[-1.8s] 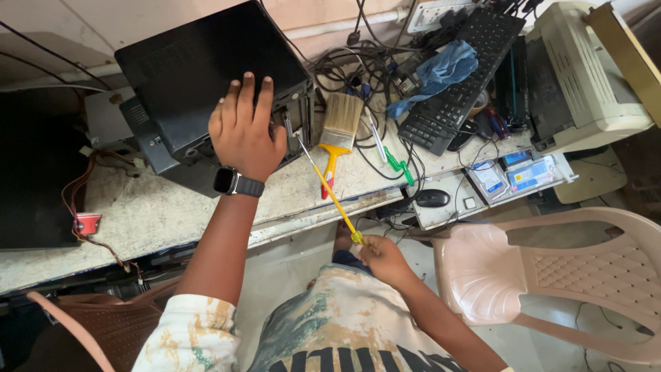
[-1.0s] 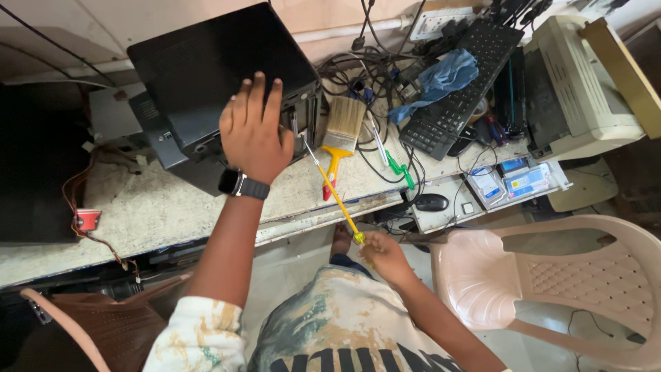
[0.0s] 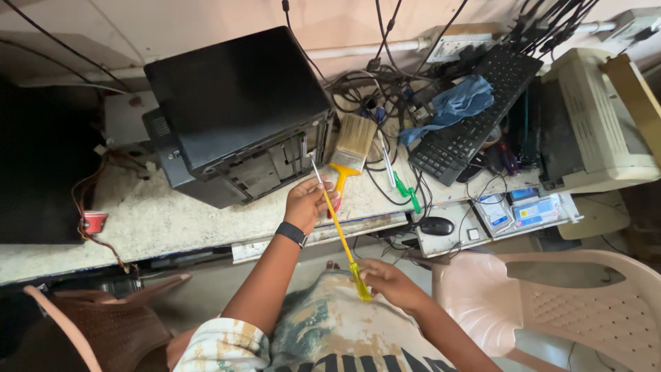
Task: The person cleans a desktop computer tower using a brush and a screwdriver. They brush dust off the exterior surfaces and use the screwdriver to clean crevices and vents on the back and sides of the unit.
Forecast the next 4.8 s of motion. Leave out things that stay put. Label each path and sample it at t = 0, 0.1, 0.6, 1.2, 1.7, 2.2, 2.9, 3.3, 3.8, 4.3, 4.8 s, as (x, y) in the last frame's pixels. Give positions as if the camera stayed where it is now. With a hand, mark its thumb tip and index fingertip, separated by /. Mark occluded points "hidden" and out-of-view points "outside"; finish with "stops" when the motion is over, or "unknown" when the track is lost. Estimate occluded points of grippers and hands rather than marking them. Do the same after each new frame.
long yellow screwdriver: (340, 229) (340, 228) (344, 224) (349, 221) (359, 228) (317, 234) (274, 208) stops
left hand: (320, 186)/(327, 180) (321, 186)/(328, 179) (308, 164)/(312, 164) (312, 160)/(313, 159) (317, 173)/(321, 173) (289, 221)/(291, 220) (250, 226)/(253, 227) stops
right hand: (363, 278)/(355, 268) (361, 276)/(352, 270) (360, 281)/(358, 269) (369, 266)/(376, 255) (386, 279)/(392, 264) (358, 249)/(350, 236) (315, 163)/(312, 171) (315, 156)/(311, 159) stops

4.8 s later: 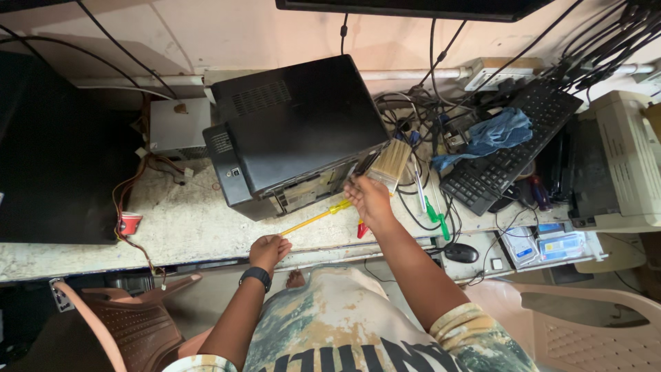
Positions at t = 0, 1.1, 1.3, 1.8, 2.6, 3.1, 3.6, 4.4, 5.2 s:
small silver metal clip: (353, 178) (354, 191) (361, 201) (412, 256) (426, 275) (391, 251) (330, 200) (335, 198) (341, 184)
left hand: (279, 236)/(282, 238) (297, 244)/(296, 241) (310, 238)/(309, 235) (339, 236)/(338, 229) (327, 232)/(323, 224) (349, 190)/(347, 168) (346, 172)/(355, 139) (351, 166)/(355, 141) (354, 166)/(357, 142)
right hand: (356, 178)/(354, 178) (358, 192)/(358, 194) (367, 204)/(362, 205) (414, 256)/(408, 250) (431, 276)/(433, 272) (393, 254)/(391, 247) (340, 200)/(335, 184) (344, 200)/(339, 184) (347, 187)/(346, 182)

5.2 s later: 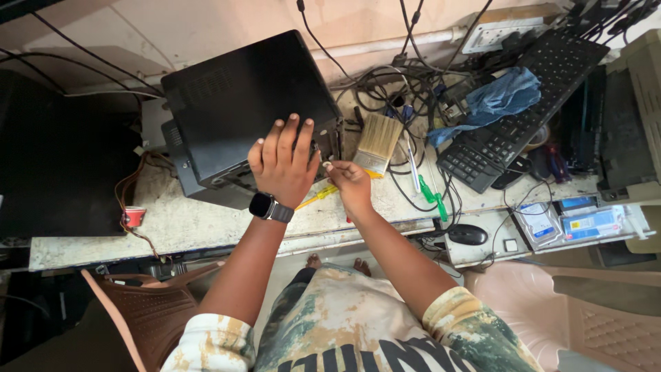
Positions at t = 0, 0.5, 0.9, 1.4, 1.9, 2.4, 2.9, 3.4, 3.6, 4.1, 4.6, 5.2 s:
long yellow screwdriver: (305, 204) (305, 204) (305, 204) (305, 204) (305, 204) (305, 204) (305, 204) (288, 208) (283, 215) (294, 219) (385, 249) (393, 235)
left hand: (314, 146)/(308, 121) (316, 146)/(309, 121) (315, 146)/(309, 121) (315, 146)/(309, 121) (314, 147)/(309, 122) (315, 148)/(309, 122) (312, 147)/(308, 118) (238, 263)/(231, 255) (230, 283)/(228, 278) (274, 257)/(275, 249) (320, 212)/(320, 213) (315, 208)/(316, 202)
right hand: (330, 168)/(331, 163) (330, 164)/(332, 161) (329, 163)/(331, 161) (328, 161)/(331, 160) (330, 163)/(334, 158) (328, 163)/(332, 160) (332, 169)/(335, 162) (325, 200)/(316, 190) (327, 197)/(318, 192) (348, 216)/(342, 204) (415, 289)/(418, 280) (419, 285)/(419, 277)

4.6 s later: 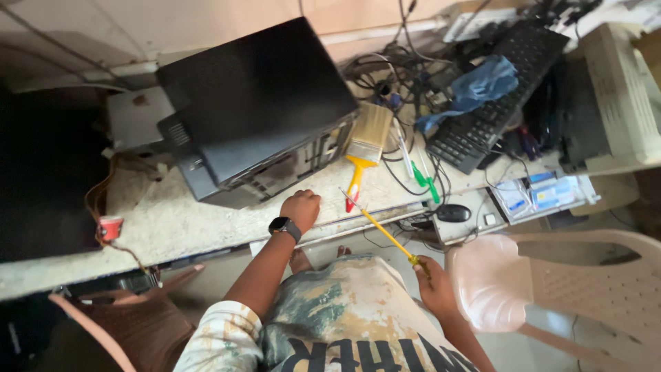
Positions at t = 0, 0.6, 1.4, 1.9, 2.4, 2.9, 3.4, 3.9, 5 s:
long yellow screwdriver: (385, 232) (392, 219) (389, 244) (402, 262) (394, 294) (365, 354) (372, 304) (370, 243) (368, 232)
left hand: (315, 205)/(315, 206) (310, 201)/(310, 195) (311, 202)/(315, 193) (327, 214)/(332, 207) (322, 239)/(329, 233) (307, 281)/(316, 272) (324, 220)/(332, 216) (322, 170)/(326, 168) (322, 166)/(324, 162)
right hand: (417, 267)/(418, 259) (420, 263)/(419, 256) (422, 271)/(422, 269) (427, 280)/(426, 279) (419, 302)/(416, 304) (410, 352)/(404, 368) (398, 320)/(392, 338) (387, 273)/(386, 285) (382, 270)/(385, 274)

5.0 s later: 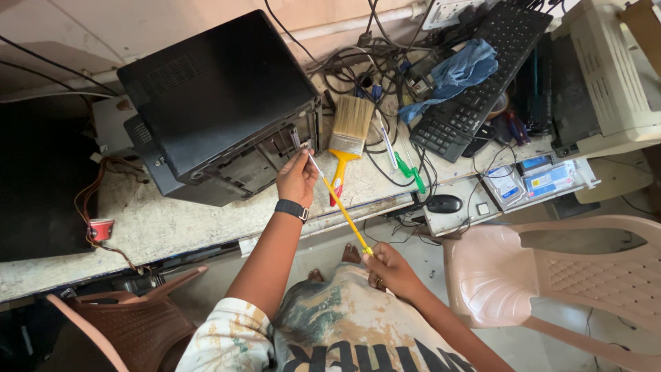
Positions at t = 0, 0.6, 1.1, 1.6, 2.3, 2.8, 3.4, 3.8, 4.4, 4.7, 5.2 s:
left hand: (304, 153)/(306, 150) (321, 179)/(328, 172) (323, 182)/(331, 178) (326, 186)/(332, 182) (331, 184)/(332, 185) (332, 186)/(331, 185) (333, 186)/(330, 183) (333, 191)/(335, 187) (334, 193)/(336, 194) (335, 195)/(339, 191) (336, 196)/(342, 192)
right hand: (366, 255)/(370, 260) (373, 243)/(366, 255) (373, 243)/(360, 258) (371, 245)/(364, 258) (364, 250)/(365, 258) (364, 251)/(369, 256) (364, 253)/(364, 256) (367, 251)/(364, 259) (364, 255)/(364, 257) stops

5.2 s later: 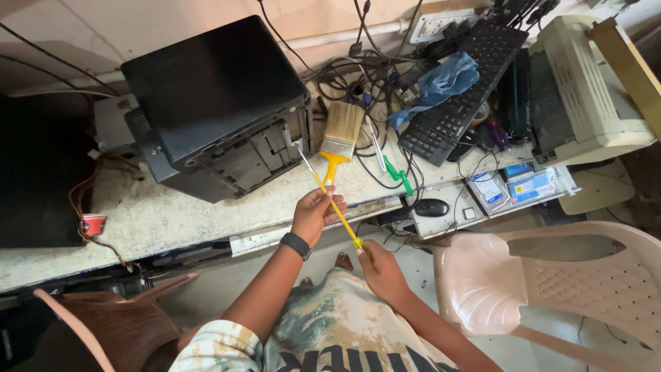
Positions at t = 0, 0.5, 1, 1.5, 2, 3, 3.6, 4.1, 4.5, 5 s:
long yellow screwdriver: (337, 210) (334, 211) (330, 215) (335, 214) (332, 214) (330, 209) (333, 200) (335, 206) (338, 204) (339, 229)
left hand: (330, 195)/(335, 191) (332, 199)/(334, 196) (330, 199)/(334, 198) (331, 206)/(334, 202) (332, 206)/(334, 204) (332, 208)/(331, 208) (305, 128)/(301, 101) (307, 105)/(312, 76) (305, 107)/(310, 78) (314, 117)/(320, 89)
right hand: (359, 253)/(359, 252) (361, 254)/(360, 253) (350, 257)/(353, 256) (364, 249)/(351, 257) (358, 253)/(348, 264) (352, 250)/(340, 257) (353, 245)/(358, 238) (351, 248)/(357, 241) (357, 241)/(359, 240) (362, 264)/(364, 260)

